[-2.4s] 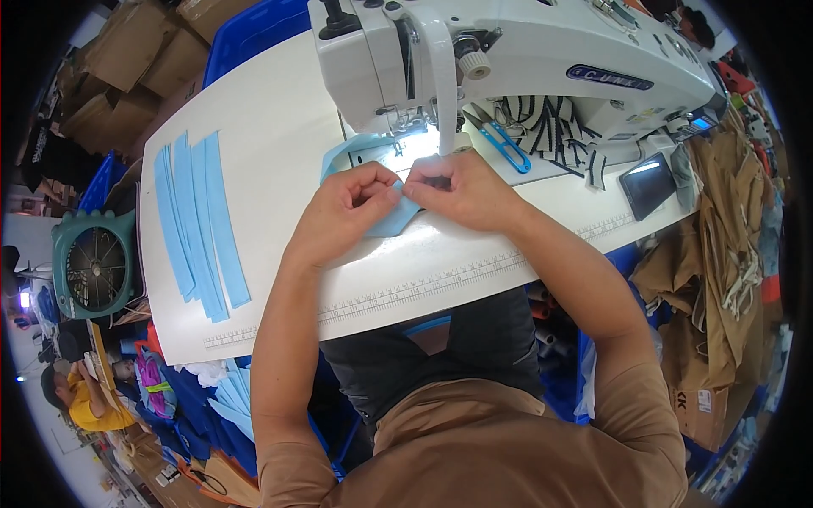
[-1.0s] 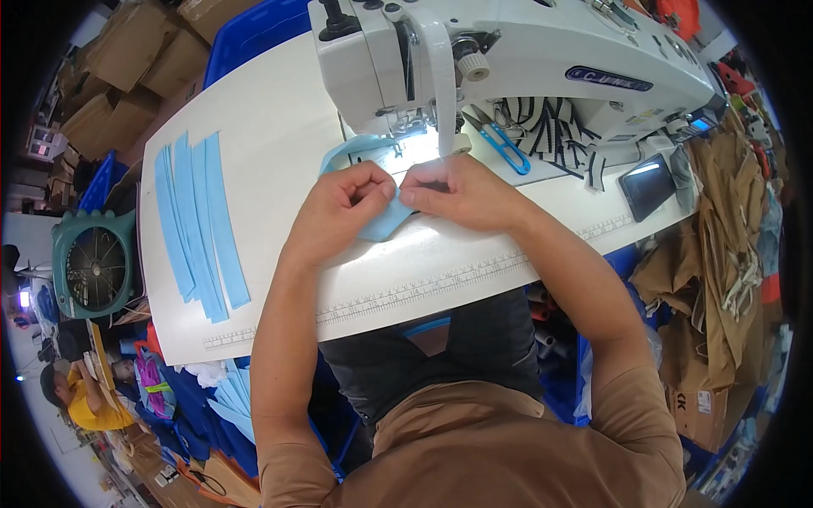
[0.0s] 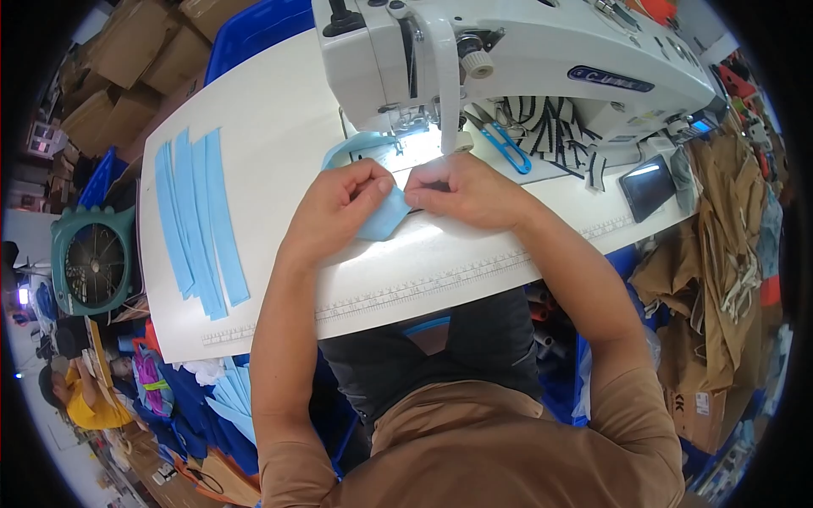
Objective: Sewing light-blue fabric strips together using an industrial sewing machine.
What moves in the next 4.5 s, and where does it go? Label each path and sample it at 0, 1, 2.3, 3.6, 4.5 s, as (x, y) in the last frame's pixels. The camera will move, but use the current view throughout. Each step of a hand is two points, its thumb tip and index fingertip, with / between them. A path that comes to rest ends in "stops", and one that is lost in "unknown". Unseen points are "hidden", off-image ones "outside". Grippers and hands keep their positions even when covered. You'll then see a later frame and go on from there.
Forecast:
light-blue fabric strip: (387, 215) (387, 202) (321, 153) (319, 169) (311, 170)
left hand: (386, 185)/(386, 191) (392, 177)/(389, 181) (375, 201)/(385, 180) (388, 204)/(385, 198) (392, 189)/(394, 173)
right hand: (410, 202)/(415, 204) (408, 198)/(416, 199) (409, 189)/(406, 177) (417, 194)/(416, 189) (419, 182)/(427, 182)

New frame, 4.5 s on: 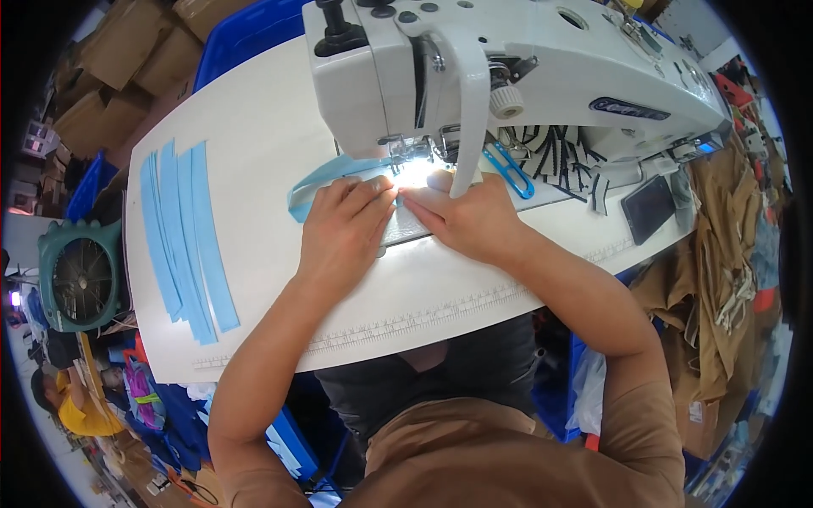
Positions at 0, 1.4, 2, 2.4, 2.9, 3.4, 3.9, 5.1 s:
light-blue fabric strip: (302, 192) (283, 187) stops
left hand: (388, 212)/(391, 196) (385, 202)/(393, 188) (384, 201)/(394, 186) (392, 207)/(399, 192) (389, 201)/(392, 186) (390, 201)/(392, 185) (390, 199)/(392, 183) (388, 200)/(388, 177)

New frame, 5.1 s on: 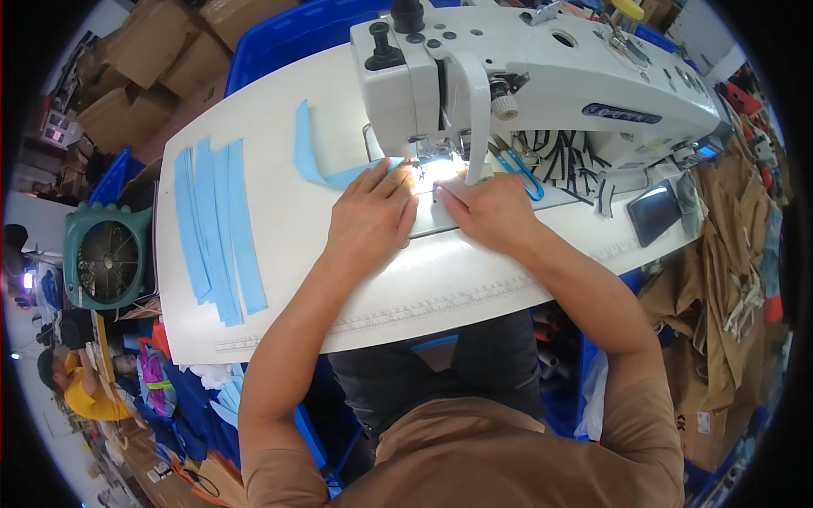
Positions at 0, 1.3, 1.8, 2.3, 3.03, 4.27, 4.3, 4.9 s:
light-blue fabric strip: (318, 179) (150, 331) (249, 429) hidden hidden hidden hidden hidden
light-blue fabric strip: (243, 229) (243, 229) (243, 229) (243, 229) (237, 293) hidden hidden hidden
left hand: (411, 198)/(412, 178) (136, 315)/(144, 318) (245, 432)/(236, 433) (228, 307)/(219, 299) (174, 346)/(171, 334) (202, 349)/(195, 342) (214, 339)/(205, 332) (204, 286)/(205, 285)
right hand: (444, 195)/(445, 191) (447, 177)/(447, 165) (455, 171)/(457, 160) (450, 177)/(452, 169) (450, 179)/(452, 172) (459, 169)/(461, 160) (454, 171)/(458, 164) (447, 178)/(449, 173)

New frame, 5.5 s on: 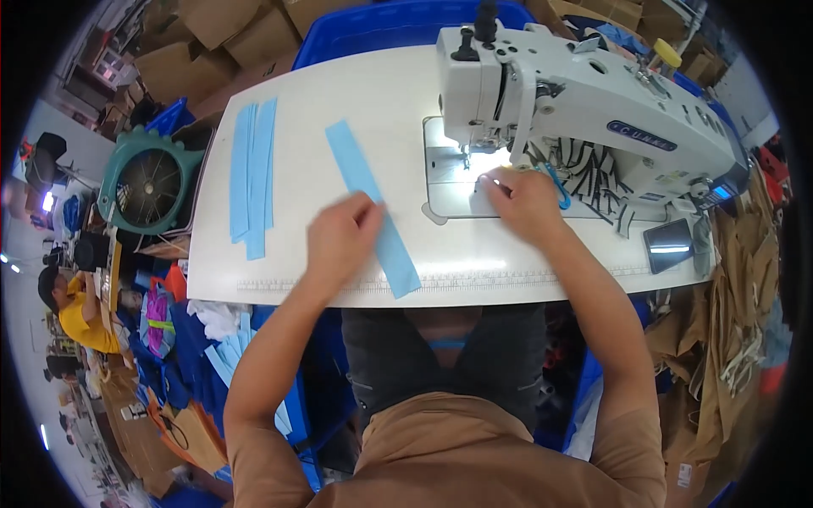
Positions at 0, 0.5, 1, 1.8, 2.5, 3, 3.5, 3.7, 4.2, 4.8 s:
light-blue fabric strip: (373, 210) (391, 259) (419, 271) (435, 284) (448, 283) (444, 285) (427, 284) (418, 283) (413, 280) (410, 281)
left hand: (380, 209)/(369, 215) (404, 212)/(396, 211) (458, 209)/(451, 208) (452, 192)/(452, 202) (455, 197)/(454, 207) (454, 194)/(453, 200) (452, 193)/(453, 197) (448, 189)/(448, 196) stops
right hand: (486, 183)/(488, 182) (481, 186)/(485, 192) (462, 198)/(466, 192) (476, 186)/(477, 197) (478, 192)/(479, 198) (468, 188)/(467, 192) (467, 191)/(466, 191) (462, 195)/(463, 191) (462, 195)/(461, 185) (464, 197)/(454, 184)

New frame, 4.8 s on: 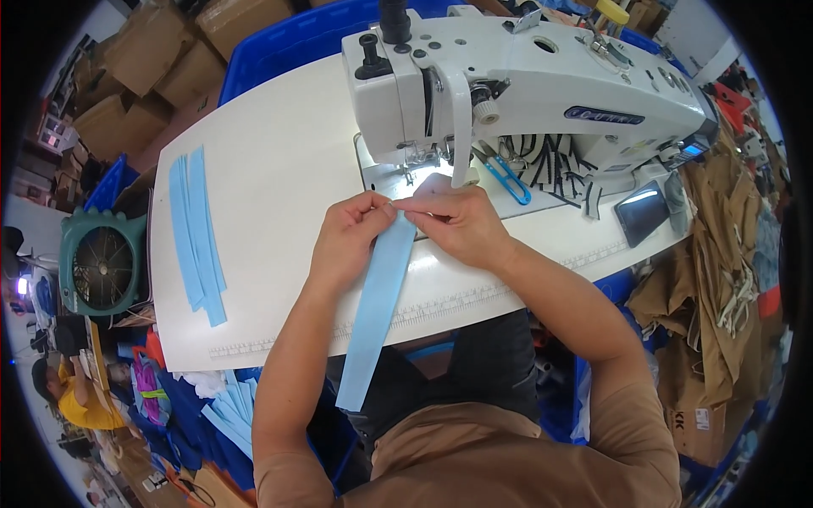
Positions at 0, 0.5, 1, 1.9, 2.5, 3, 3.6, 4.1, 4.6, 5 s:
light-blue fabric strip: (377, 309) (394, 309) (383, 308) (375, 313) (369, 314) (377, 317) (375, 310) (379, 312) (367, 312) (365, 312)
left hand: (391, 207)/(396, 216) (386, 204)/(395, 215) (396, 211)/(397, 223) (399, 223)/(398, 231) (403, 224)/(399, 231) (402, 229)/(397, 236) (397, 221)/(391, 228) (398, 220)/(395, 228) stops
right hand: (412, 216)/(398, 205) (415, 224)/(395, 211) (410, 213)/(413, 222) (413, 226)/(416, 233) (415, 229)/(419, 236) (414, 229)/(422, 237) (412, 222)/(426, 232) (414, 229)/(424, 235) stops

